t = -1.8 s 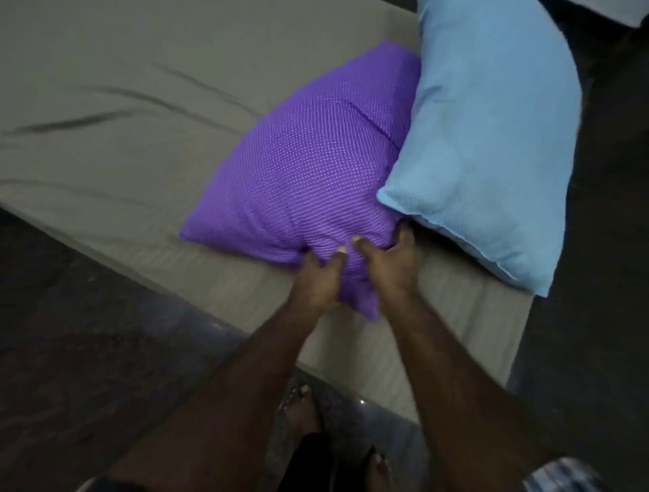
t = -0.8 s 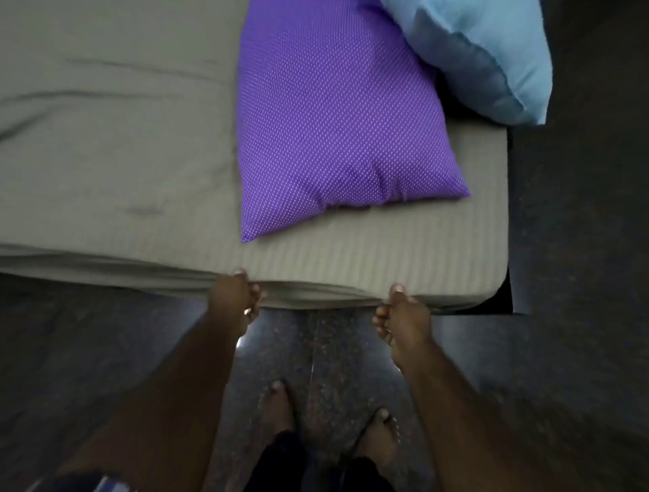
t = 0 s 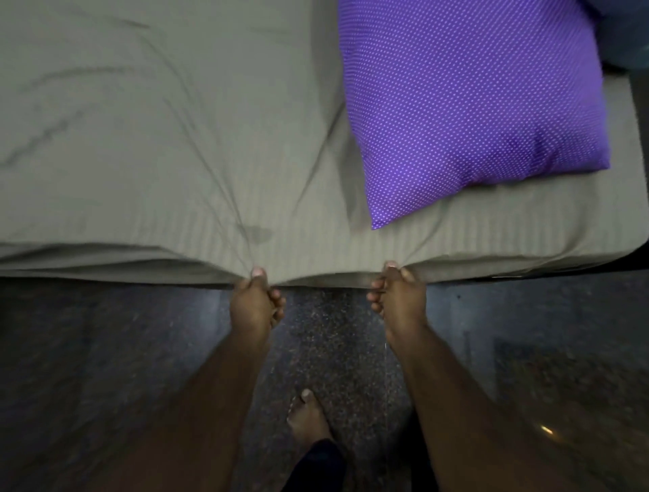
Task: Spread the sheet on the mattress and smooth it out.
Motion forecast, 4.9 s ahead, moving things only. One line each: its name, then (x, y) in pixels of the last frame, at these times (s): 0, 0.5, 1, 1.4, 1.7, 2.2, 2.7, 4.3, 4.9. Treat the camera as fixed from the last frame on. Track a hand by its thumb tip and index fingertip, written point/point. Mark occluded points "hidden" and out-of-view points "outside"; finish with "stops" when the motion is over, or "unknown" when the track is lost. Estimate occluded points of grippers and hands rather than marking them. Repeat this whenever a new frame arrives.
olive striped bed sheet: (203, 127) (186, 137) (220, 137) (271, 147) (293, 161) (284, 192) (274, 183) (264, 128) (236, 120)
left hand: (258, 267)/(268, 277) (179, 245)/(198, 257) (317, 232)/(331, 253) (370, 251)/(379, 268) (410, 274)/(415, 275) (399, 283)/(409, 283) (389, 276)/(386, 284) (356, 256)/(378, 244) (343, 268)/(369, 266)
right hand: (389, 265)/(381, 272) (320, 246)/(306, 261) (468, 247)/(451, 257) (541, 261)/(523, 262) (560, 282)/(563, 280) (552, 285)/(555, 287) (472, 276)/(472, 271) (502, 273)/(467, 254) (465, 260)/(428, 241)

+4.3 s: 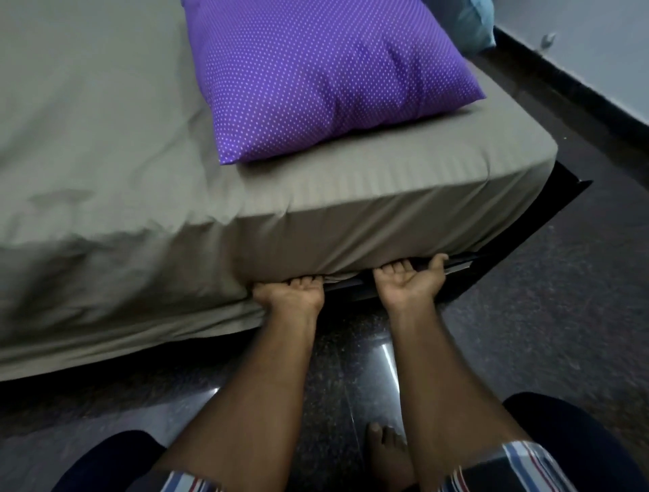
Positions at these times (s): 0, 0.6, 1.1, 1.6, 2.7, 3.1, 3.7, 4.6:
olive striped bed sheet: (132, 152) (92, 148) (61, 144) outside outside outside outside outside
left hand: (261, 271)/(290, 253) (246, 288)/(287, 288) (226, 270)/(261, 241) (146, 300)/(197, 290) outside/(35, 292) outside outside outside
right hand: (438, 246)/(396, 242) (391, 239)/(350, 241) (342, 256)/(317, 268) (340, 242)/(307, 242) (110, 319)/(100, 320) (56, 307)/(66, 300) (17, 331)/outside outside

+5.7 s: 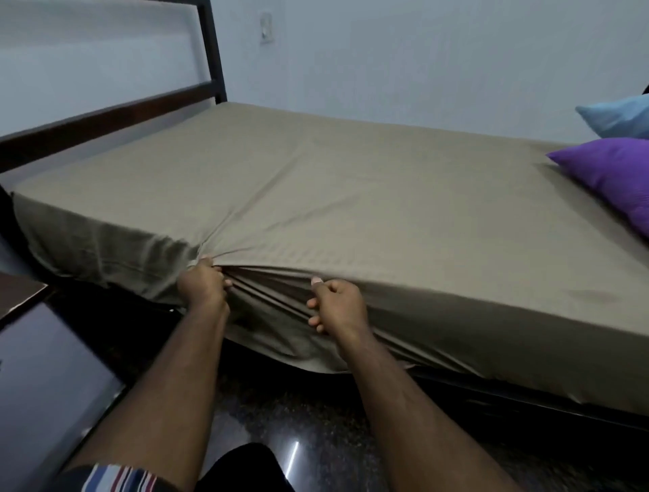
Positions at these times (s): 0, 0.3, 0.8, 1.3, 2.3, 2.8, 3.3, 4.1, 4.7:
olive striped bed sheet: (345, 208) (350, 211) (371, 212) (379, 217) (361, 215) (321, 212) (309, 209) (277, 195) (240, 180)
left hand: (205, 259)/(213, 267) (282, 306)/(293, 320) (351, 366)/(337, 363) (355, 351)/(363, 354) (272, 313)/(296, 322) (254, 304)/(281, 309) (187, 286)/(218, 286) (185, 296)/(203, 311) (50, 211)/(56, 221)
right hand: (316, 279)/(311, 297) (372, 335)/(367, 336) (405, 363)/(397, 357) (399, 340)/(403, 335) (383, 331)/(374, 327) (314, 351)/(307, 347) (251, 308)/(256, 304) (223, 315)/(227, 309) (128, 225)/(105, 238)

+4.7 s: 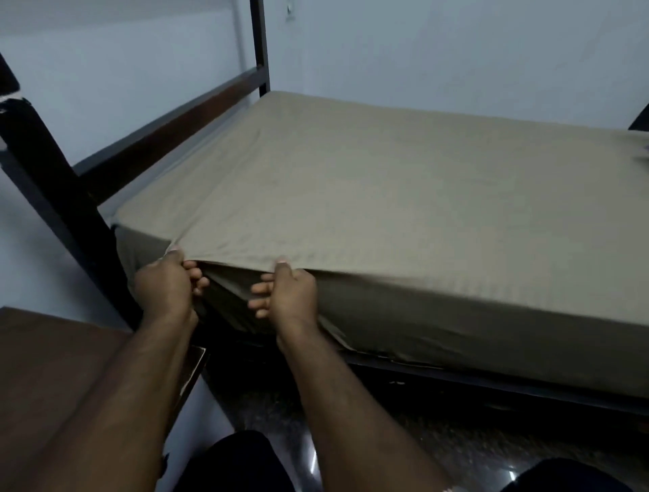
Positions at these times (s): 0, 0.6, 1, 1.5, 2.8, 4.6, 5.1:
olive striped bed sheet: (426, 203) (381, 196) (374, 204) (394, 208) (395, 209) (335, 207) hidden
left hand: (177, 249)/(192, 264) (116, 233)/(130, 243) (152, 265)/(151, 267) (269, 342)/(276, 335) (266, 306)/(288, 294) (163, 289)/(170, 291) unknown
right hand: (282, 262)/(262, 281) (280, 257)/(261, 273) (293, 310)/(284, 312) (358, 344)/(355, 347) (338, 332)/(347, 327) (237, 336)/(232, 326) (250, 337)/(254, 332)

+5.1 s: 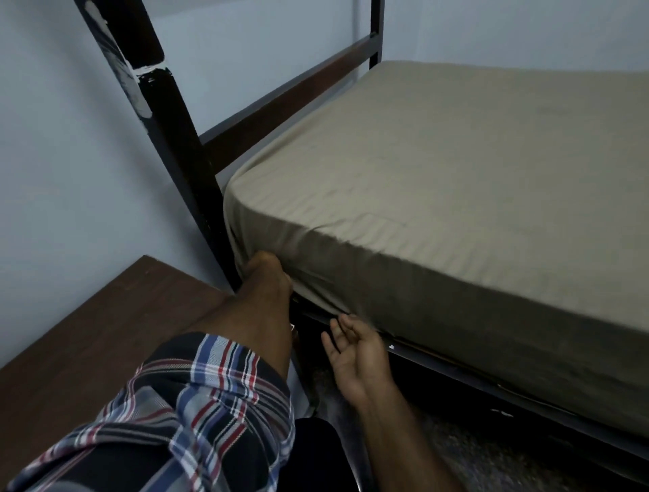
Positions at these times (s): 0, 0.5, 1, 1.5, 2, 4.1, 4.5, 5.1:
olive striped bed sheet: hidden hidden hidden (455, 166) (432, 53) hidden (371, 135) (446, 109)

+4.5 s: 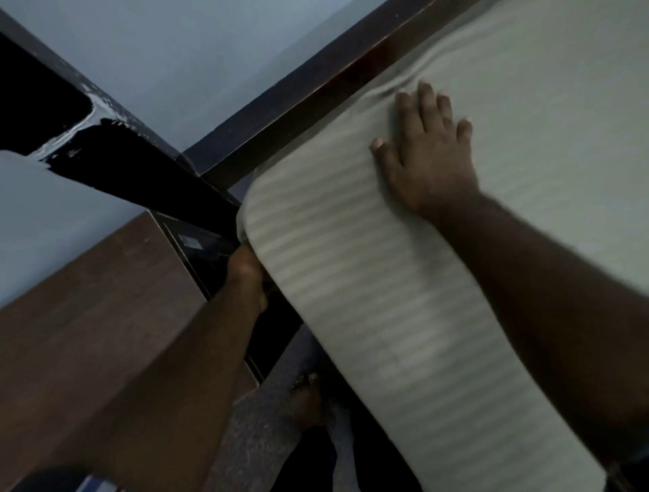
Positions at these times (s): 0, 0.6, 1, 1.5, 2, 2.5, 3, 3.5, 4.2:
olive striped bed sheet: (477, 223) (625, 283) outside outside outside outside (633, 240) outside outside
left hand: (265, 234)/(282, 238) (365, 243)/(365, 196) (448, 302)/(459, 250) (472, 310)/(482, 256) (485, 231)/(502, 185) (446, 102)/(443, 49) (390, 165)/(396, 120) (261, 251)/(269, 271) (383, 322)/(398, 277)
right hand: (378, 139)/(404, 94) (428, 276)/(455, 237) (456, 339)/(486, 301) (524, 379)/(558, 352) (603, 293)/(647, 302) (538, 184)/(583, 180) (436, 219)/(451, 196) (316, 369)/(327, 350) (400, 352)/(440, 328)

